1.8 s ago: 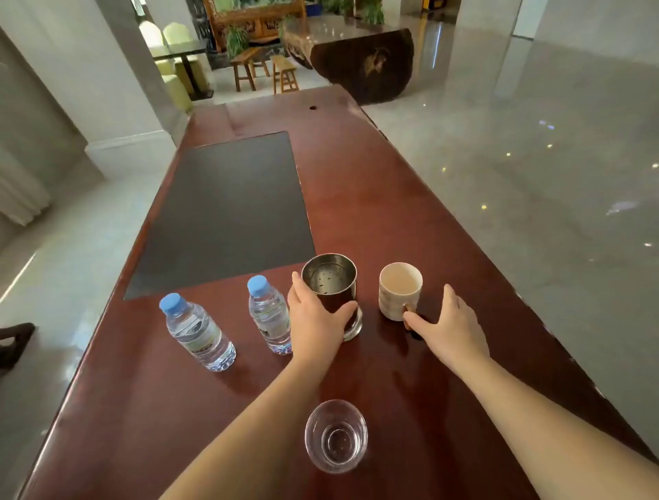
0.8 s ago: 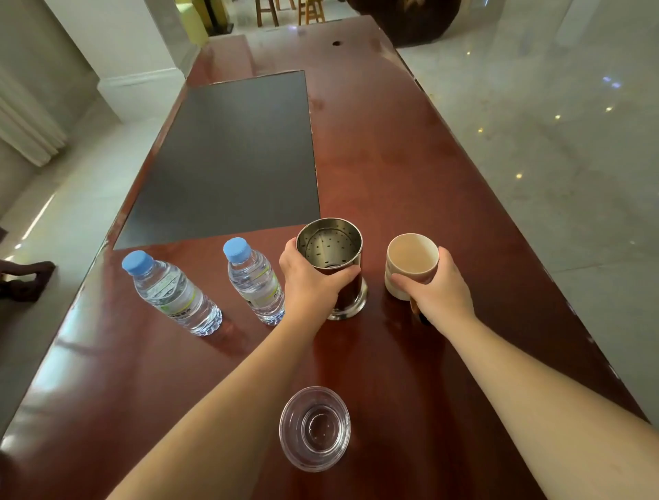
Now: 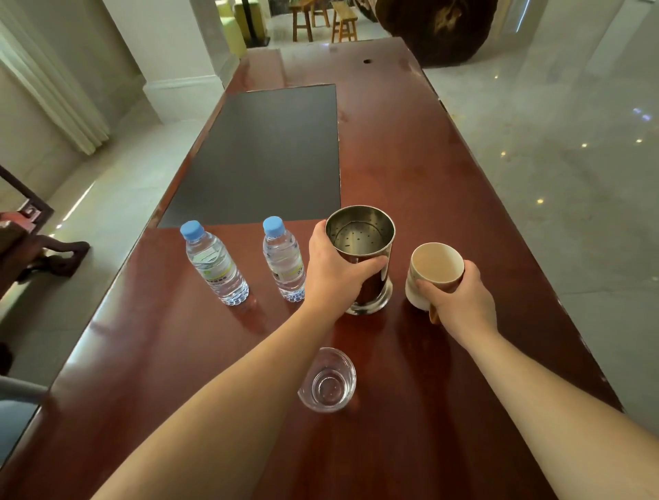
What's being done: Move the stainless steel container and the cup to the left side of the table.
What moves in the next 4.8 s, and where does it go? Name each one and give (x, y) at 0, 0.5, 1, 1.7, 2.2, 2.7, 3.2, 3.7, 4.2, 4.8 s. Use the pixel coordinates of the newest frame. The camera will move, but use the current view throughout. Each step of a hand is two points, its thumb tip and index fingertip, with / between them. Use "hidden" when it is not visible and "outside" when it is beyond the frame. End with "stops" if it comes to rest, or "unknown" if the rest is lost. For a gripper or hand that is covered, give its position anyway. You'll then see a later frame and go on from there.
stainless steel container: (362, 256) (356, 299) (256, 398) outside outside outside (60, 327) (75, 316) (76, 322) (76, 322)
cream mug with brown handle: (435, 273) (454, 320) (390, 388) (164, 398) (107, 367) (105, 310) (133, 274) (131, 266) (134, 271) (134, 271)
left hand: (388, 259)/(344, 222) (390, 305)/(334, 246) (290, 414)/(218, 317) outside outside (1, 379)/outside (68, 327)/(10, 313) (82, 320)/(26, 305) (76, 324)/(8, 315) (77, 378)/(51, 378)
right hand: (416, 276)/(453, 266) (431, 325)/(477, 308) (365, 399)/(419, 366) (131, 427)/(190, 366) (77, 394)/(127, 348) (81, 325)/(119, 298) (111, 284)/(144, 266) (105, 277)/(142, 258) (109, 278)/(163, 246) (139, 302)/(165, 285)

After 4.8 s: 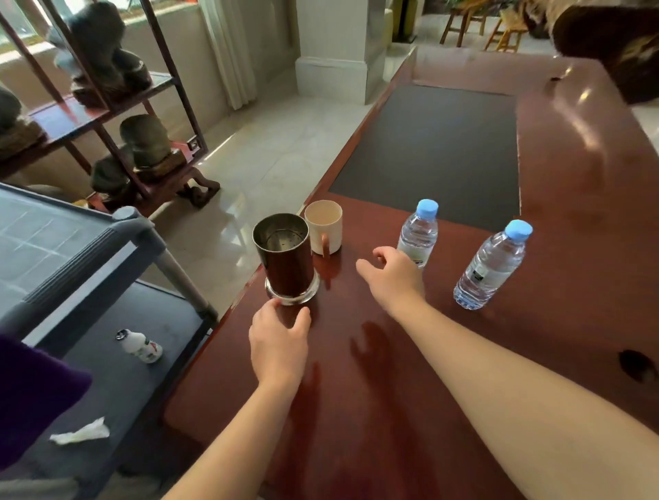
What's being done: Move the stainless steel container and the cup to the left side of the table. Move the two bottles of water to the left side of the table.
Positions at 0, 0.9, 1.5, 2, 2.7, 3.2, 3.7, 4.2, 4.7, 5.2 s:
water bottle with blue cap: (417, 237) (417, 237) (417, 237) (416, 242) (397, 261) (300, 327) (182, 385) (183, 380) (195, 363) (191, 362)
water bottle with blue cap: (491, 266) (491, 266) (491, 266) (494, 259) (476, 269) (405, 291) (306, 319) (265, 316) (242, 305) (235, 302)
left hand: (304, 306)/(276, 297) (428, 289)/(399, 267) (453, 242)/(400, 218) (438, 241)/(409, 220) (425, 254)/(391, 235) (325, 314)/(284, 299) (201, 363)/(151, 356) (199, 361)/(151, 354) (216, 352)/(165, 345) (217, 354)/(162, 345)
right hand: (361, 258)/(374, 249) (537, 294)/(547, 282) (478, 251)/(508, 239) (477, 248)/(501, 241) (460, 254)/(483, 247) (386, 277)/(405, 265) (281, 310)/(304, 289) (236, 309)/(263, 288) (213, 297)/(241, 279) (205, 301)/(234, 277)

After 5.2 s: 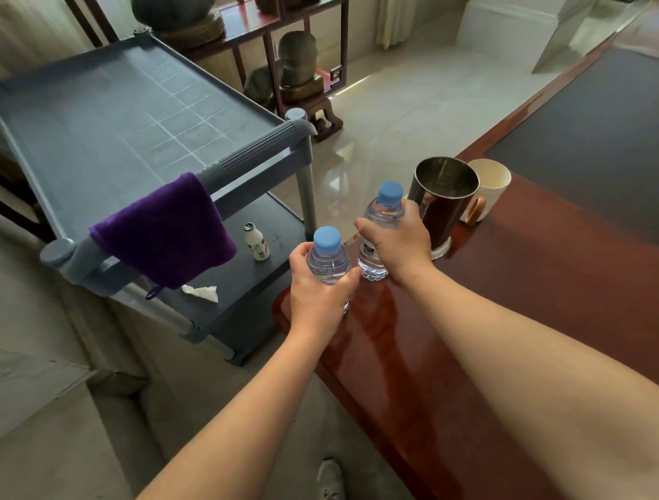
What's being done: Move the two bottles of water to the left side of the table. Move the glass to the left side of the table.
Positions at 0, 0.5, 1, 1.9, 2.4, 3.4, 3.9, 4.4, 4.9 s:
clear plastic glass: outside outside outside outside outside (494, 326) (435, 302) (437, 304) (446, 293)
left hand: (360, 271)/(321, 241) (366, 272)/(316, 241) (355, 308)/(304, 282) (579, 496)/(549, 442) outside/(529, 459) outside/(539, 466) outside/(533, 458) outside/(542, 476) outside/(540, 494)
right hand: (357, 219)/(385, 207) (353, 227)/(381, 213) (428, 259)/(455, 236) outside outside (473, 347)/(507, 282) (417, 325)/(444, 262) (418, 330)/(449, 264) (472, 313)/(480, 275)

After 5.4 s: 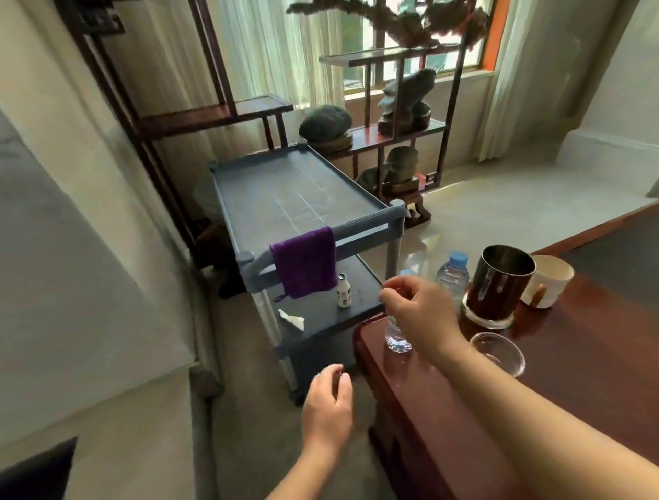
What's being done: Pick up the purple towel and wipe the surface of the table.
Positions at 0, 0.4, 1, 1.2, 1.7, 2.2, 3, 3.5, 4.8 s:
purple towel: (305, 263) (305, 263) (307, 259) (306, 260) (308, 264) (292, 236) (324, 241) (585, 335) outside
left hand: (343, 376)/(342, 364) (274, 286)/(270, 286) (289, 262)/(292, 266) (290, 260)/(294, 258) (282, 247)/(283, 246) (259, 216)/(264, 215) (310, 235)/(303, 204) (567, 324)/(569, 254) (506, 475)/(449, 409)
right hand: (382, 292)/(378, 292) (329, 261)/(327, 264) (320, 248)/(321, 252) (318, 243)/(319, 249) (309, 226)/(313, 232) (312, 212)/(307, 208) (334, 231)/(344, 210) (630, 335)/(579, 305) outside

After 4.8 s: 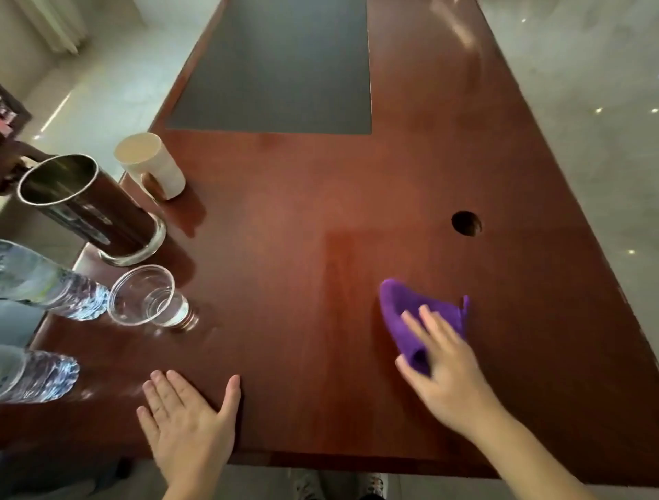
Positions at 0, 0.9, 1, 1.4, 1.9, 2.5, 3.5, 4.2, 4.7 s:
purple towel: (420, 322) (388, 296) (345, 297) (258, 332) (290, 309) (515, 316) hidden hidden hidden
left hand: (234, 380)/(164, 380) (232, 380)/(161, 373) (232, 380)/(162, 372) (211, 396)/(165, 376) (219, 384)/(167, 377) (227, 383)/(169, 380) unknown
right hand: (392, 366)/(401, 310) (343, 288)/(358, 263) (301, 293)/(308, 266) (209, 359)/(204, 332) (257, 327)/(251, 297) (480, 308)/(492, 289) unknown

